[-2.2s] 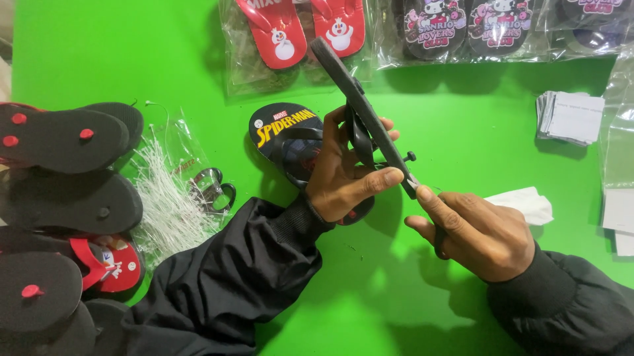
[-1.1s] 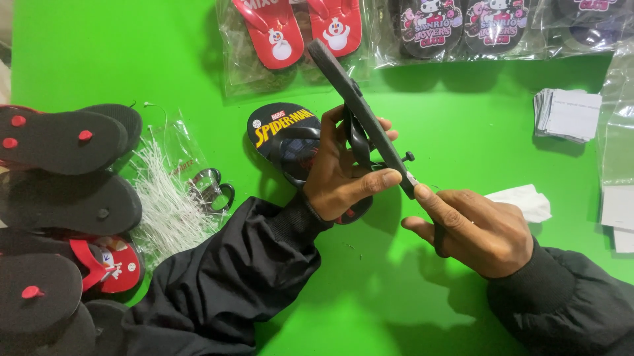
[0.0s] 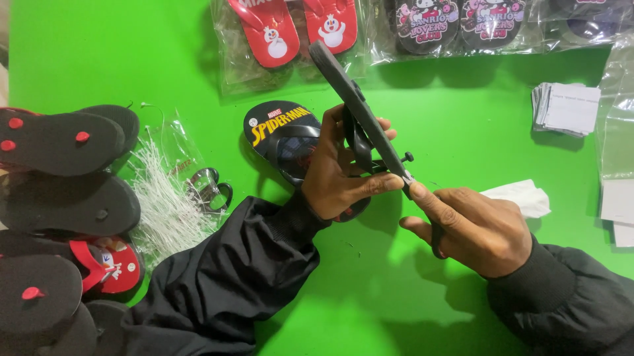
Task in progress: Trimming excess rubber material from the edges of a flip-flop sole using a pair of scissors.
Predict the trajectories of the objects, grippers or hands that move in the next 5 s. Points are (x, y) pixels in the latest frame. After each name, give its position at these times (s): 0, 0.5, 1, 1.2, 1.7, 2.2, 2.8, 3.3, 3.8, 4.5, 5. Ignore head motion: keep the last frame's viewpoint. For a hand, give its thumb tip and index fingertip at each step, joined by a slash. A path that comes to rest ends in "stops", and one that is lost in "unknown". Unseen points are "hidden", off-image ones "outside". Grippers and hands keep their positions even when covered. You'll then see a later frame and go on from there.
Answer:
black Spider-Man flip-flop: (363, 117) (362, 118) (362, 120) (362, 118) (363, 121) (365, 118) (364, 122) (368, 125) (371, 128) stops
left hand: (395, 186)/(363, 116) (394, 186)/(364, 116) (396, 188)/(364, 118) (396, 188)/(365, 119) (399, 192)/(365, 120) (390, 181)/(365, 108) (394, 185)/(366, 118) (398, 185)/(370, 124) (401, 189)/(375, 128) stops
right hand: (408, 225)/(419, 189) (404, 233)/(417, 190) (411, 220)/(420, 190) (407, 230)/(418, 191) (413, 220)/(418, 188) (406, 231)/(417, 191) (411, 224)/(418, 190) (418, 215)/(419, 187) (410, 224)/(416, 189) stops

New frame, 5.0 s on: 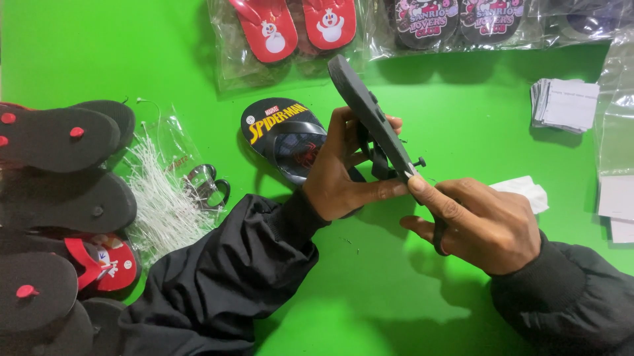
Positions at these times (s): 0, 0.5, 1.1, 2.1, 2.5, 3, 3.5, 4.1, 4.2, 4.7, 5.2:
black Spider-Man flip-flop: (374, 124) (374, 125) (379, 132) (385, 138) (391, 144) (390, 143) (395, 149) (398, 151) (397, 151) (402, 156) (405, 157)
black-handled scissors: (433, 207) (435, 201) (434, 207) (437, 211) (439, 216) (440, 214) (441, 219) (443, 220) (443, 219) (443, 224) (449, 223)
left hand: (405, 187)/(376, 124) (404, 188)/(371, 111) (404, 188)/(355, 87) (412, 199)/(363, 91) (418, 207)/(370, 96) (416, 204)/(367, 95) (419, 215)/(375, 105) (423, 219)/(381, 108) (423, 219)/(378, 108) (421, 214)/(375, 96) (423, 217)/(380, 104)
right hand: (410, 223)/(419, 184) (420, 204)/(420, 180) (414, 216)/(420, 185) (415, 218)/(424, 187) (411, 226)/(424, 192) (414, 219)/(427, 189) (414, 225)/(428, 195) (413, 223)/(430, 198) (417, 220)/(431, 196) (410, 234)/(428, 202) (419, 230)/(436, 201)

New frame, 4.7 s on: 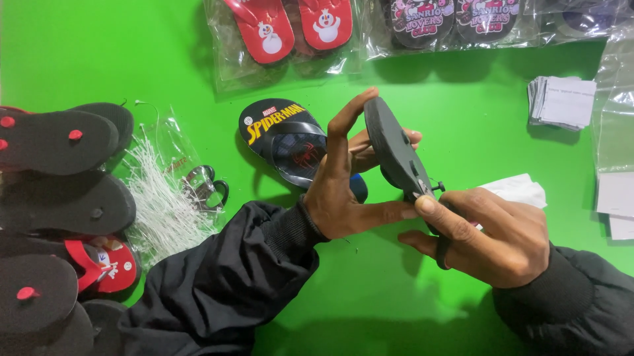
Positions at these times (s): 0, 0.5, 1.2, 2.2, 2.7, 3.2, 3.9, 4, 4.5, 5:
black Spider-Man flip-flop: (397, 155) (400, 156) (409, 164) (421, 175) (421, 178) (389, 142) (390, 154) stops
black-handled scissors: (439, 222) (445, 222) (448, 228) (458, 243) (462, 241) (449, 221) (441, 229) stops
left hand: (416, 213)/(369, 96) (419, 217)/(374, 104) (423, 222)/(384, 111) (433, 238)/(404, 126) (433, 233)/(401, 125) (400, 173)/(364, 103) (410, 181)/(380, 131) (411, 179)/(381, 132) (410, 179)/(372, 133) (410, 178)/(378, 140)
right hand: (407, 234)/(424, 201) (416, 230)/(432, 200) (416, 232)/(433, 205) (426, 246)/(440, 221) (429, 248)/(448, 219) (416, 222)/(437, 196) (406, 232)/(427, 206) (409, 230)/(430, 206) (411, 225)/(427, 202) (409, 231)/(427, 204)

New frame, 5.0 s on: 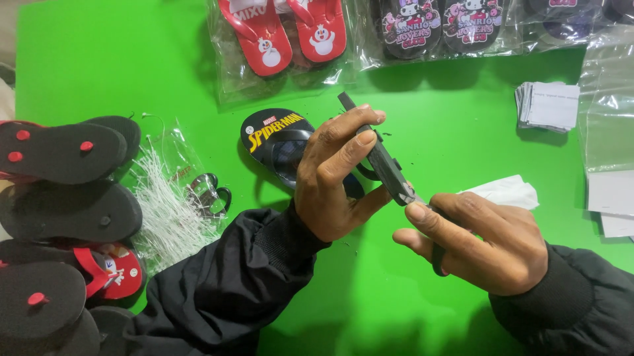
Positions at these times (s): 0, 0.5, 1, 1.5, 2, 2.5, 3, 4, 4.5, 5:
black Spider-Man flip-flop: (378, 153) (373, 146) (370, 142) (371, 142) (370, 142) (364, 134) (360, 129) (365, 142) (387, 133) (346, 114)
black-handled scissors: (432, 228) (432, 226) (435, 219) (438, 217) (437, 220) (436, 220) (435, 219) (469, 188) (511, 190) (454, 212)
left hand: (401, 178)/(367, 143) (392, 177)/(376, 142) (397, 172)/(378, 136) (400, 177)/(384, 144) (401, 175)/(390, 147) (394, 165)/(393, 151) (387, 155)/(386, 154) (418, 182)/(420, 165) (399, 182)/(373, 187) (377, 166)/(374, 131)
right hand: (403, 230)/(418, 202) (398, 238)/(416, 200) (403, 232)/(419, 193) (407, 228)/(421, 192) (403, 240)/(418, 195) (401, 254)/(423, 194) (401, 247)/(420, 194) (436, 209)/(484, 153) (457, 201)/(482, 180) (424, 213)/(453, 187)

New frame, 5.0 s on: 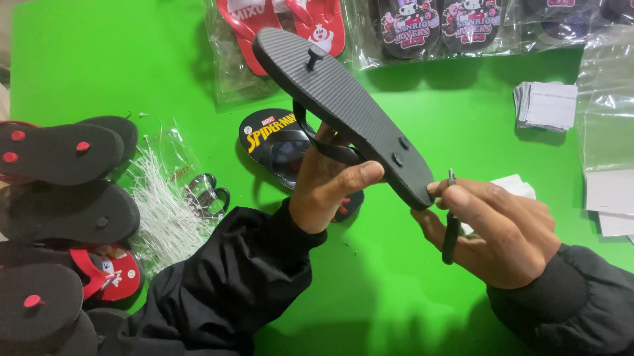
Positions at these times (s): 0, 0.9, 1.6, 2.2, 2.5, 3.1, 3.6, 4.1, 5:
black Spider-Man flip-flop: (345, 114) (319, 91) (319, 89) (325, 92) (330, 94) (347, 101) (355, 109) (366, 115) (369, 124)
black-handled scissors: (453, 212) (427, 221) (427, 218) (427, 217) (429, 214) (431, 216) (430, 218) (431, 221) (430, 216)
left hand: (376, 166)/(373, 131) (370, 161)/(352, 118) (372, 163)/(351, 117) (377, 167)/(351, 112) (381, 172)/(352, 113) (396, 192)/(368, 124) (400, 203)/(375, 128) (405, 208)/(379, 129) (407, 211)/(388, 136)
right hand: (423, 212)/(452, 187) (398, 231)/(410, 197) (393, 246)/(411, 194) (395, 246)/(410, 190) (400, 233)/(410, 188) (399, 232)/(416, 190) (398, 234)/(418, 194) (396, 239)/(420, 195) (401, 229)/(419, 191)

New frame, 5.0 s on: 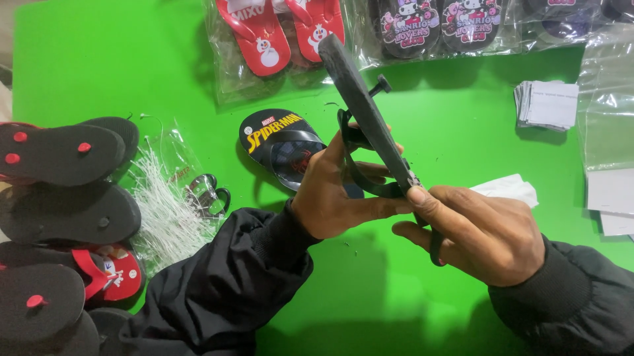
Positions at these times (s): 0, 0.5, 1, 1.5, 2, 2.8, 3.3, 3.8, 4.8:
black Spider-Man flip-flop: (369, 124) (380, 134) (393, 144) (407, 159) (422, 173) (444, 143) (430, 168) (400, 180) (355, 143)
black-handled scissors: (431, 216) (432, 221) (433, 225) (435, 229) (455, 246) (578, 153) (540, 152) (499, 170) (474, 187)
black Spider-Man flip-flop: (297, 160) (297, 160) (297, 160) (297, 160) (297, 160) (297, 160) (304, 155) (314, 152) (312, 148)
left hand: (408, 210)/(389, 136) (408, 218)/(394, 145) (415, 223)/(400, 146) (421, 234)/(413, 154) (417, 232)/(410, 146) (388, 202)/(376, 127) (409, 211)/(404, 127) (413, 211)/(423, 143) (376, 178)/(368, 109)
right hand: (402, 229)/(420, 190) (399, 235)/(422, 195) (398, 236)/(422, 197) (400, 241)/(426, 201) (402, 270)/(451, 213) (505, 186)/(612, 102) (492, 180)/(509, 136) (454, 193)/(468, 154) (433, 217)/(469, 155)

